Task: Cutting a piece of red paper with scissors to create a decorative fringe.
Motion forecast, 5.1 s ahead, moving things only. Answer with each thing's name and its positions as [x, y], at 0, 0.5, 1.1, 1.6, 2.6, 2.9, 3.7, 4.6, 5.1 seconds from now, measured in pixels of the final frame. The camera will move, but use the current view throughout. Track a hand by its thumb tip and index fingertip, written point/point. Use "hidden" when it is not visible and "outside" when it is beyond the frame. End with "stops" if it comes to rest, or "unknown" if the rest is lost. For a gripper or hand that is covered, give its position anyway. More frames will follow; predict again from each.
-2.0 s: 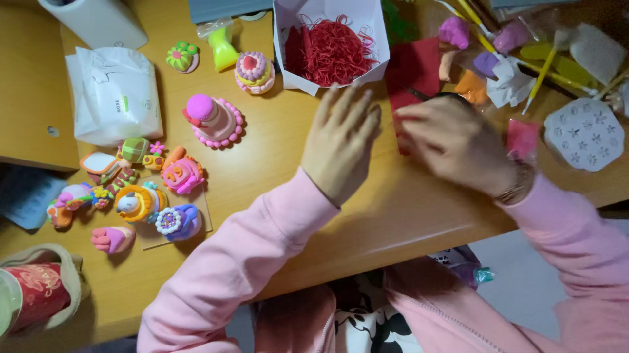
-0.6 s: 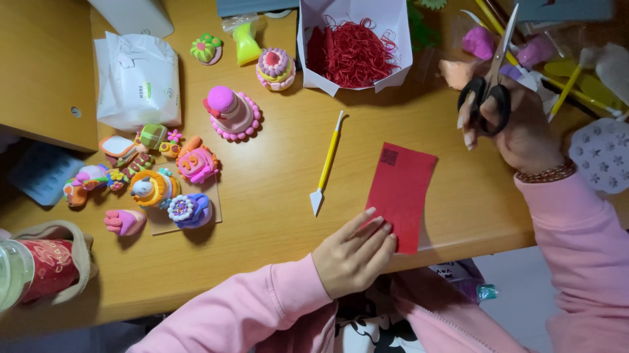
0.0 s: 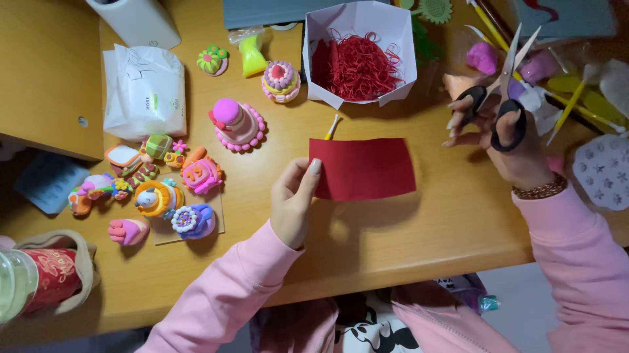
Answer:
red paper sheet: [362, 169] [376, 144] [377, 143] [374, 150] [334, 99] [344, 103] [341, 111] [345, 117] [348, 120]
black-handled scissors: [502, 86] [454, 86] [470, 93] [464, 97] [380, 164] stops
left hand: [315, 166]/[323, 172] [309, 146]/[317, 145] [317, 144]/[326, 147] [343, 165]/[350, 173] [313, 142]/[318, 147] [323, 144]/[329, 152] [333, 153]/[335, 160] [339, 157]/[342, 169] [342, 159]/[346, 170]
right hand: [511, 120]/[458, 108] [478, 97]/[418, 106] [432, 125]/[429, 113] [427, 129]/[427, 122] [376, 197]/[379, 185] [374, 191]/[379, 180] [374, 188]/[386, 181] [369, 191]/[380, 182] [367, 185]/[376, 179]

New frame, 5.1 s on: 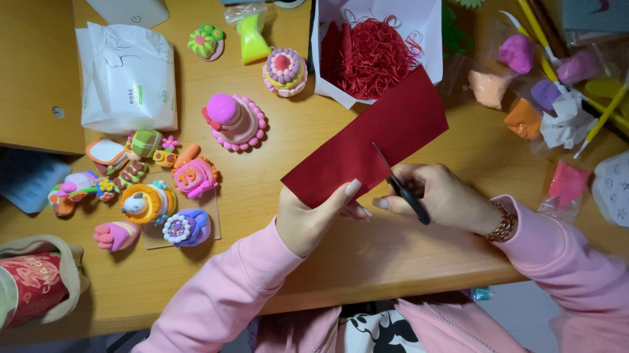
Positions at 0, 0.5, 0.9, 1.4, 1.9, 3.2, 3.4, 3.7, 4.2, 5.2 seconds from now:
red paper sheet: [367, 140] [370, 143] [371, 149] [355, 173] [352, 175] [351, 178] [349, 173] [321, 157] [319, 155] [372, 208]
black-handled scissors: [394, 178] [396, 179] [399, 179] [401, 178] [402, 178] [404, 171] [410, 160] [424, 158] [414, 166] [446, 162]
left hand: [356, 184]/[360, 195] [361, 188]/[363, 200] [364, 191]/[366, 201] [366, 197]/[368, 202] [367, 197]/[366, 205] [371, 199]/[368, 208] [367, 189]/[367, 195] [352, 171]/[345, 169] [339, 165]/[330, 160] [381, 228]/[382, 210]
right hand: [380, 202]/[390, 195] [378, 205]/[387, 195] [380, 206]/[389, 199] [387, 206]/[395, 199] [393, 207]/[406, 206] [394, 199]/[400, 197] [393, 185]/[408, 191] [400, 184]/[415, 190] [396, 200]/[398, 161] [411, 191]/[416, 185]

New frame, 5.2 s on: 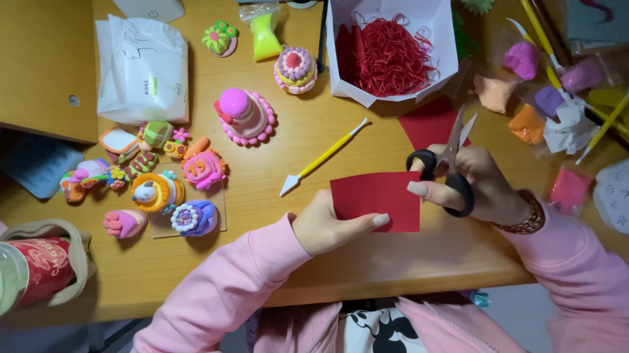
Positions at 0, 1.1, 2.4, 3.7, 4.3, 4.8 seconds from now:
red paper sheet: [374, 201] [371, 167] [359, 172] [352, 176] [351, 175] [338, 161]
black-handled scissors: [448, 159] [457, 155] [447, 164] [441, 166] [440, 166] [459, 137]
left hand: [383, 221]/[384, 204] [360, 167]/[358, 177] [372, 187]/[372, 185] [377, 191]/[371, 175] [374, 190]/[367, 174] [359, 171]/[349, 163]
right hand: [413, 186]/[418, 180] [410, 176]/[415, 173] [403, 185]/[408, 178] [400, 188]/[404, 184] [398, 188]/[403, 187] [417, 149]/[421, 162]

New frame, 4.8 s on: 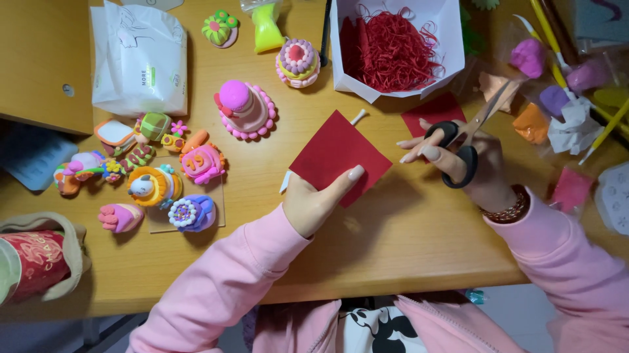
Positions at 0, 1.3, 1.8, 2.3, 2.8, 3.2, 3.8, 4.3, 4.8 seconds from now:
red paper sheet: [340, 158] [344, 164] [343, 163] [342, 163] [341, 162] [342, 164] [342, 165] [343, 166] [346, 169]
black-handled scissors: [464, 135] [412, 185] [412, 185] [411, 184] [412, 183] [408, 184] stops
square red paper offcut: [432, 114] [458, 119] stops
left hand: [362, 168]/[352, 159] [362, 181]/[357, 184] [363, 181]/[356, 183] [361, 181]/[355, 185] [363, 181]/[361, 171] [364, 183]/[365, 176] [362, 183]/[363, 170] stops
right hand: [421, 147]/[424, 160] [406, 228]/[418, 199] [405, 227]/[418, 199] [404, 227]/[423, 200] [403, 220]/[441, 197] [401, 223]/[435, 200] [400, 215]/[418, 200] [399, 212]/[419, 200] [396, 214]/[412, 200]

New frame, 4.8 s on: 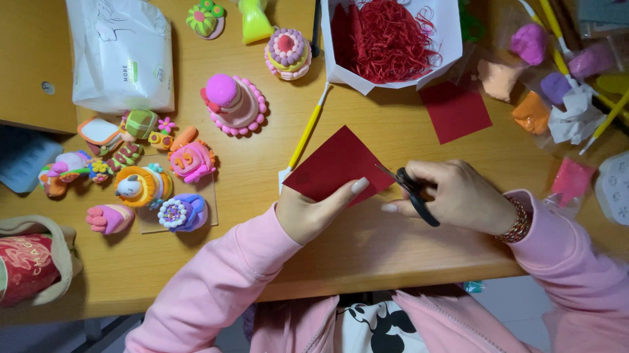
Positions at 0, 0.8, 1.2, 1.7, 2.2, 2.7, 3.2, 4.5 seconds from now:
red paper sheet: [339, 165] [339, 165] [341, 168] [341, 167] [347, 172] [349, 176] [351, 178] [357, 185]
left hand: [356, 185]/[355, 169] [354, 184]/[353, 169] [358, 188]/[357, 173] [366, 187]/[365, 171] [365, 192]/[366, 175] [368, 194]/[370, 178] [371, 195]/[373, 180] [379, 202]/[382, 187]

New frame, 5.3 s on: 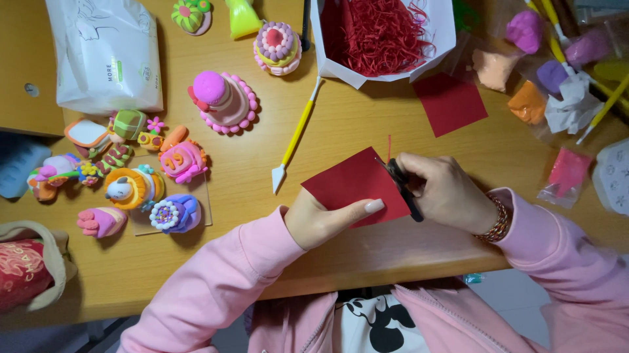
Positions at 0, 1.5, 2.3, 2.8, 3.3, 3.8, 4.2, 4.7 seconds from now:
red paper sheet: [356, 185] [361, 191] [322, 161] [303, 149] [313, 154] [317, 156] stops
black-handled scissors: [395, 174] [396, 172] [404, 162] [392, 172] stops
left hand: [375, 204]/[377, 192] [380, 206]/[382, 193] [352, 178]/[351, 161] [331, 164]/[323, 141] [342, 172]/[334, 146] [345, 175]/[341, 154] [347, 177]/[345, 159] [348, 177]/[342, 160]
right hand: [399, 194]/[404, 189] [397, 188]/[411, 188] [385, 191]/[399, 181] [381, 218]/[390, 184] stops

